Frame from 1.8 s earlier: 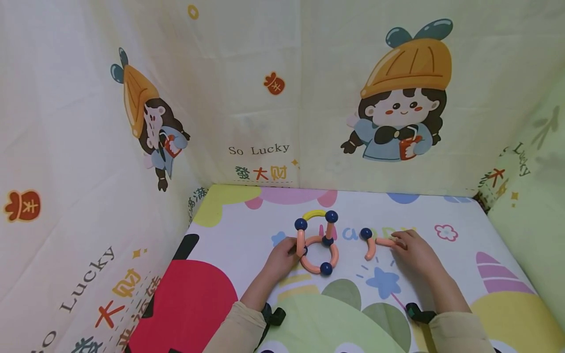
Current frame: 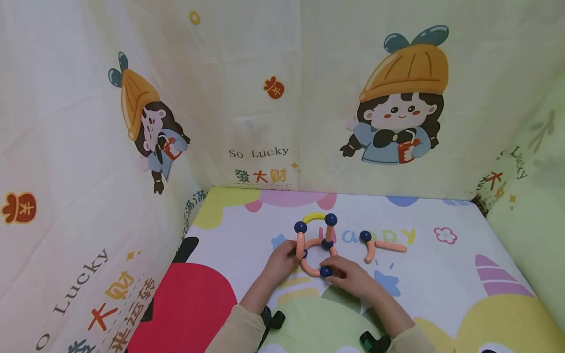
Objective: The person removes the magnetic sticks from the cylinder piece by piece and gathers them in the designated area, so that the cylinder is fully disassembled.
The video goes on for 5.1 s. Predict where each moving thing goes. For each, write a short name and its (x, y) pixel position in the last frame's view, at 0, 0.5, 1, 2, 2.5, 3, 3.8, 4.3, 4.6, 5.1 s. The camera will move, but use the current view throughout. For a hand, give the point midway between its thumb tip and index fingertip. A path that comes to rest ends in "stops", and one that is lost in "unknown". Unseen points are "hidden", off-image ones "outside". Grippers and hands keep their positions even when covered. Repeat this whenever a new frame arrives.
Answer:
peach curved magnetic stick: (299, 247) (299, 247) (300, 246) (296, 239) (290, 242) (283, 238) (282, 233) stops
left hand: (306, 250) (297, 242) (297, 230) (301, 232) (290, 233) (277, 232) (274, 226) (273, 228) (272, 227) (293, 217)

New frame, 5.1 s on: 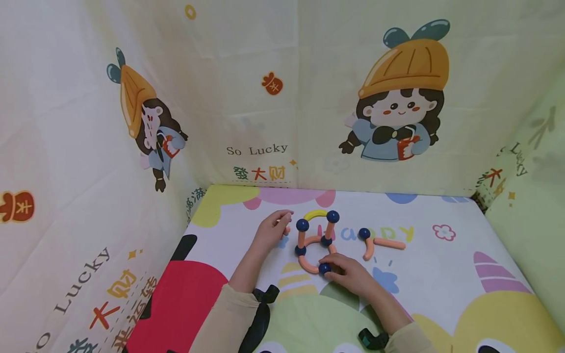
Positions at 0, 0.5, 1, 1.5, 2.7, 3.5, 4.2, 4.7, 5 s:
left hand: (292, 215) (307, 222) (306, 222) (305, 222) (304, 223) (302, 221) (304, 224) (302, 222) (302, 219)
right hand: (322, 270) (329, 256) (330, 213) (318, 213) (321, 211) (331, 220) (327, 234) stops

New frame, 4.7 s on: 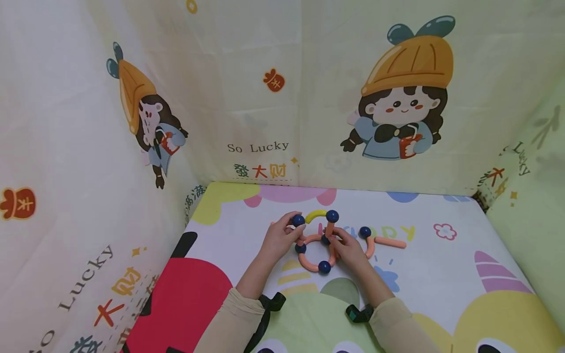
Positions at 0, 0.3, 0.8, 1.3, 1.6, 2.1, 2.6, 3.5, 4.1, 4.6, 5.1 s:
dark blue magnetic ball: (298, 221) (297, 218) (285, 210) (280, 216) stops
peach straight magnetic stick: (300, 238) (300, 238) (300, 238) (300, 238) (300, 238) (300, 238) (300, 238) (300, 235) (300, 232) (293, 228) (283, 232)
left hand: (304, 221) (303, 218) (288, 210) (281, 216) (283, 218) (282, 220) (282, 218) (304, 241) (302, 242) (294, 233) (282, 235)

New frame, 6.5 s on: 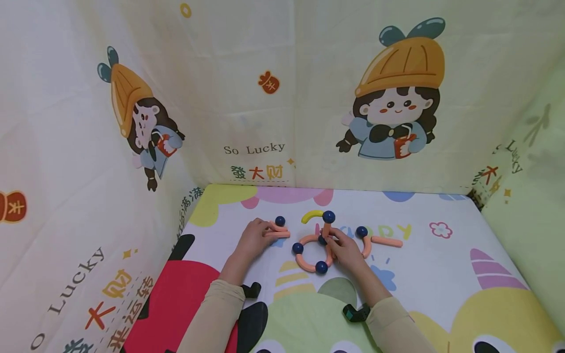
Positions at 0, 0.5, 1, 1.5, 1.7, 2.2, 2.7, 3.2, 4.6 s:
yellow curved magnetic stick: (312, 214) (312, 214) (311, 213) (311, 213) (311, 214) (309, 216) (300, 220) (285, 228) (275, 238)
left hand: (278, 235) (296, 221) (312, 216) (313, 214) (312, 215) (309, 218) (296, 224) (283, 232) (271, 240)

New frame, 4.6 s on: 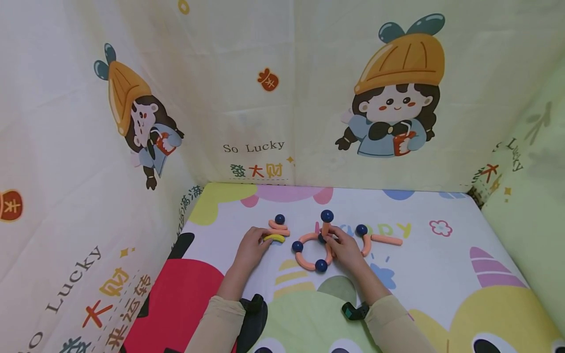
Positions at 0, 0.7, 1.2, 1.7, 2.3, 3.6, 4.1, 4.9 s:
dark blue magnetic ball: (327, 216) (327, 216) (327, 216) (327, 216) (328, 215) (336, 211) (366, 216) (379, 227)
left hand: (271, 239) (298, 240) (302, 247) stops
right hand: (325, 232) (325, 233) (325, 233) (324, 233) (330, 215) (332, 209) (365, 217) (377, 227)

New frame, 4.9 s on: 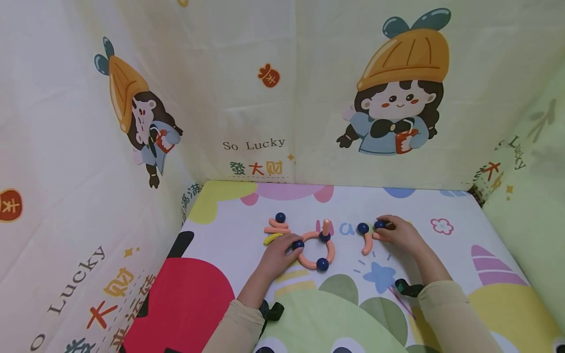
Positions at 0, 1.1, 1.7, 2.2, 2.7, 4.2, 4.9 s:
peach straight magnetic stick: (327, 227) (327, 227) (326, 227) (327, 226) (332, 227) (364, 242) (366, 246)
right hand: (379, 225) (334, 225) (325, 226) (326, 229) (331, 228) (369, 246) (371, 246)

